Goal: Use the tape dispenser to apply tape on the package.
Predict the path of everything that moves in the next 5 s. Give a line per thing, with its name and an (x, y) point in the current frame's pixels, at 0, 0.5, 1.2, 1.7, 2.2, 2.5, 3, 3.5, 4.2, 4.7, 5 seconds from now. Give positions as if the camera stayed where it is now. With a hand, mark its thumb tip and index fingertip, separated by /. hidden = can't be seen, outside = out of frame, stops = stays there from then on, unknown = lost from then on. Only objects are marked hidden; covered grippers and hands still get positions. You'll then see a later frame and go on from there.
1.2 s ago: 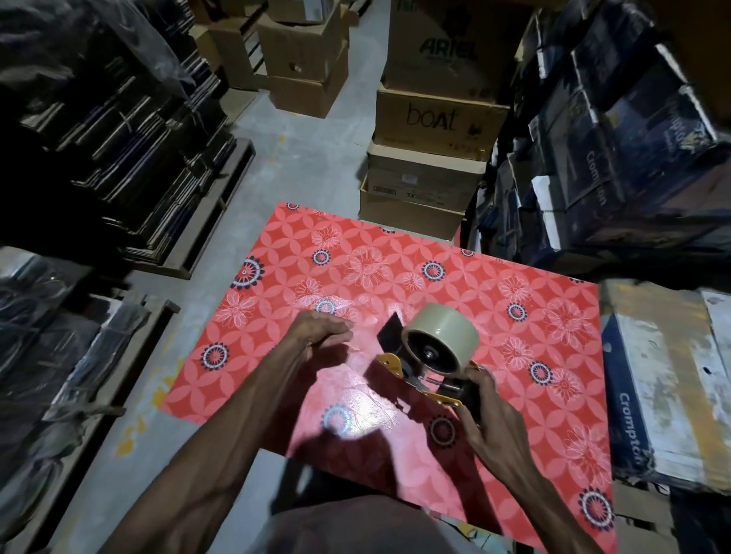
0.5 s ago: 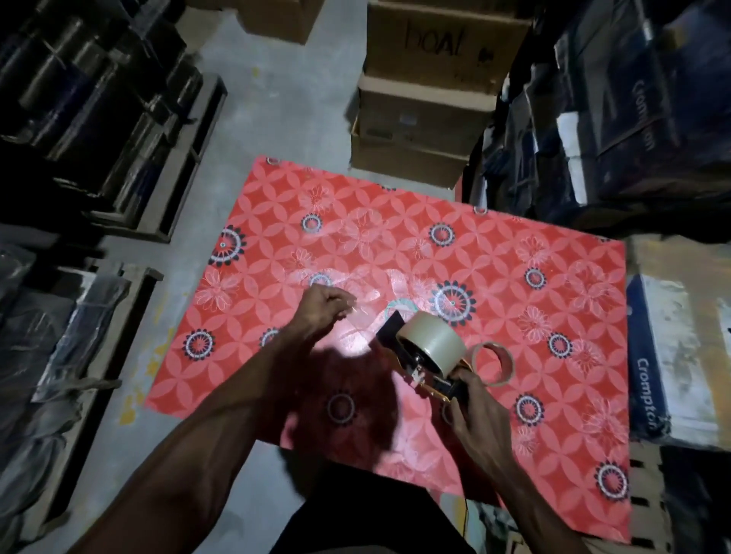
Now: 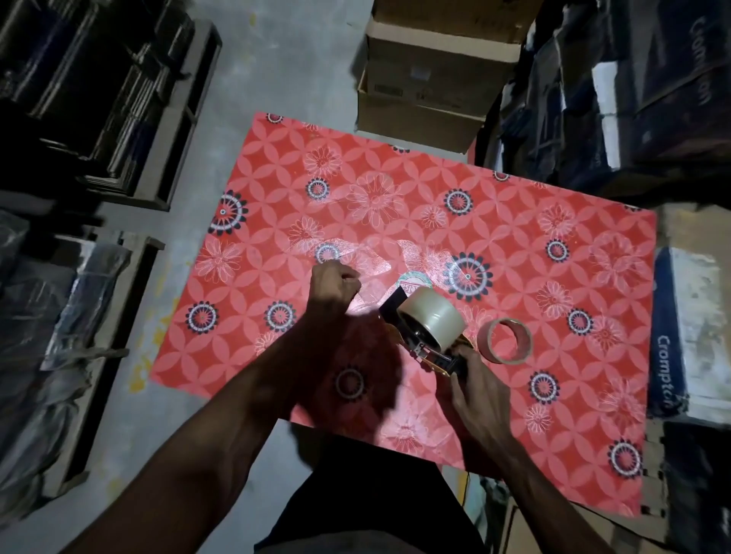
yellow and black tape dispenser with tape roll: (426, 330) (420, 330) (409, 326) (431, 348) (411, 332) (410, 333) (407, 329) (403, 328) (423, 335) (404, 325) (438, 344)
left hand: (352, 282)/(356, 282) (354, 293)/(353, 291) (373, 336)/(367, 310) (372, 347)/(384, 295) (369, 342)/(386, 308) (369, 344)/(386, 311) (381, 361)/(393, 306) (394, 356)/(390, 291) (385, 353)/(389, 293) (384, 351)/(387, 291) (378, 355)/(387, 292)
right hand: (455, 371)/(456, 349) (450, 372)/(451, 349) (433, 364)/(431, 343) (454, 396)/(458, 379) (447, 371)/(433, 344) (430, 366)/(427, 345) (428, 355)/(430, 344) (419, 348)/(425, 341) (471, 371)/(442, 349) (423, 356)/(423, 355) (454, 372)/(456, 359)

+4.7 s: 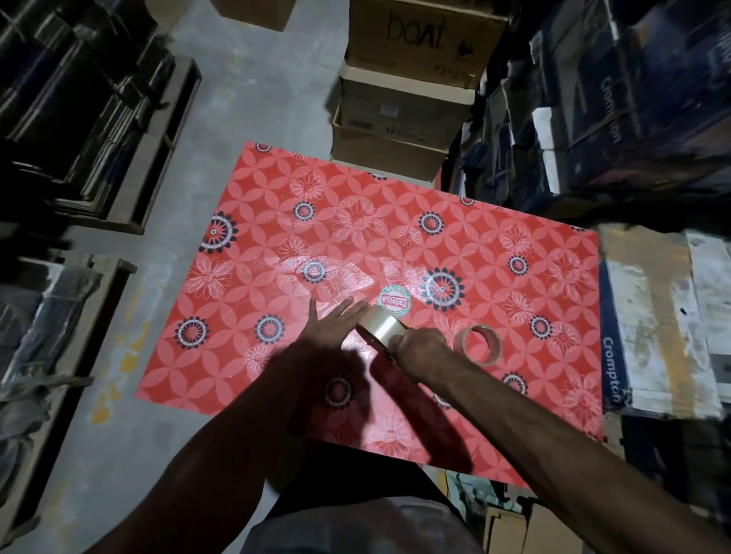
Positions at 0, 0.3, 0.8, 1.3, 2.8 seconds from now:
yellow and black tape dispenser with tape roll: (382, 329) (412, 345) (481, 322) (473, 295) (447, 299)
left hand: (364, 358)/(365, 302) (358, 362)/(365, 303) (373, 378)/(372, 316) (402, 359)/(389, 342) (401, 349)/(395, 335)
right hand: (400, 356)/(400, 356) (428, 369)/(429, 359) (469, 356)/(484, 337) (451, 326)/(465, 311) (434, 335)/(455, 320)

